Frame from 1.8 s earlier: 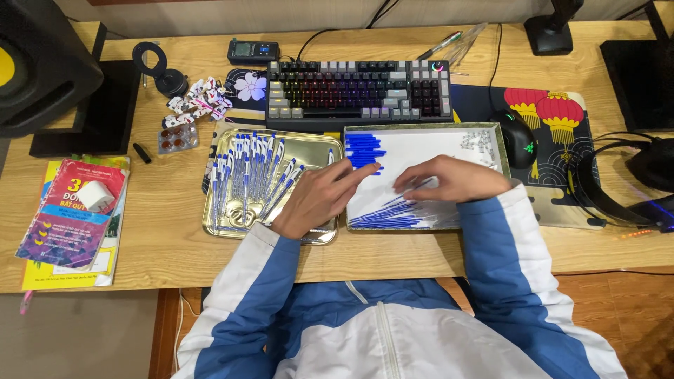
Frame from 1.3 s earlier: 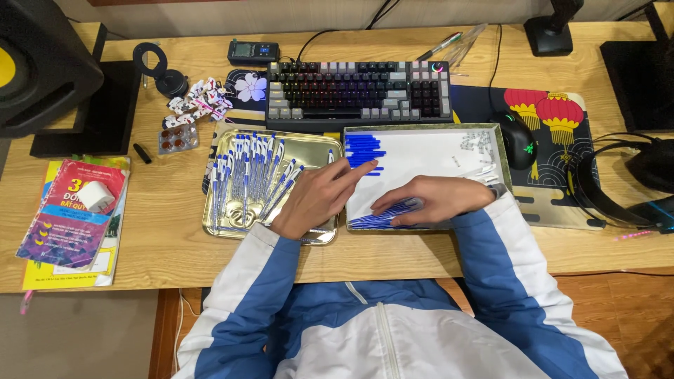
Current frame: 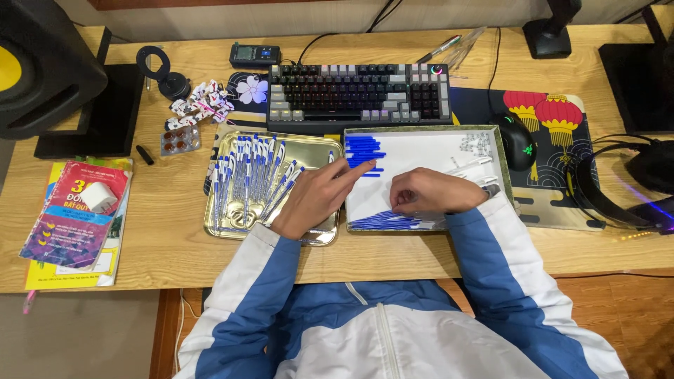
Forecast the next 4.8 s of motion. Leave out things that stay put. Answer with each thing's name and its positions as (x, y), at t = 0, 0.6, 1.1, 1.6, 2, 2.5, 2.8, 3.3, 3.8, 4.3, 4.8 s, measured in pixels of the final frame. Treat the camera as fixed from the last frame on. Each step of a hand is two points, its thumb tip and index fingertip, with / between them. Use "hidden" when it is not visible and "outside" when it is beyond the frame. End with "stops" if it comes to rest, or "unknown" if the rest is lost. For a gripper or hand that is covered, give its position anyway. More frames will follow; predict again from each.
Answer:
thin blue ink refill: (388, 213) (396, 211) (405, 209) stops
small silver pen tip: hidden hidden hidden hidden hidden hidden hidden hidden (461, 147) (404, 158) (376, 188)
left hand: (351, 178)/(375, 164) (351, 178)/(376, 165) (351, 180)/(375, 166) (351, 179)/(375, 166) (352, 180)/(376, 166) (351, 180)/(375, 167) (351, 179)/(374, 166) (351, 179)/(374, 165) (351, 180)/(375, 167) (359, 180)/(371, 167) (360, 187)/(369, 187)
right hand: (396, 213)/(397, 210) (376, 217)/(378, 214) (409, 171)/(406, 185) (441, 174)/(431, 177) (450, 172)/(440, 168) (462, 161)/(462, 157) (466, 157)/(469, 167) (471, 156)/(469, 147) (466, 154)/(468, 150) (405, 160)/(400, 152) (382, 183)/(370, 181)

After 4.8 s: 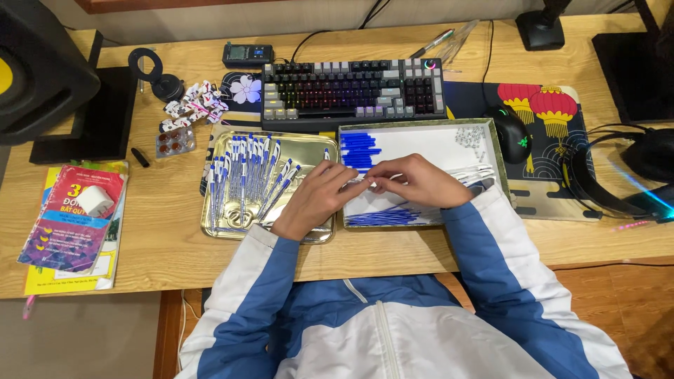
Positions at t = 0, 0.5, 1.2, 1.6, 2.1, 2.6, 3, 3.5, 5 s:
left hand: (356, 184)/(365, 183) (361, 185)/(365, 186) (365, 189)/(367, 190) (358, 185)/(368, 175) (348, 178)/(365, 166) (347, 182)/(367, 171) (355, 184)/(370, 175) stops
right hand: (378, 179)/(365, 177) (378, 192)/(366, 186) (378, 198)/(371, 200) (429, 156)/(421, 155) (474, 131)/(475, 125) (476, 130)/(478, 123) (427, 148)/(420, 141) (406, 161)/(397, 153) (470, 158)/(458, 162)

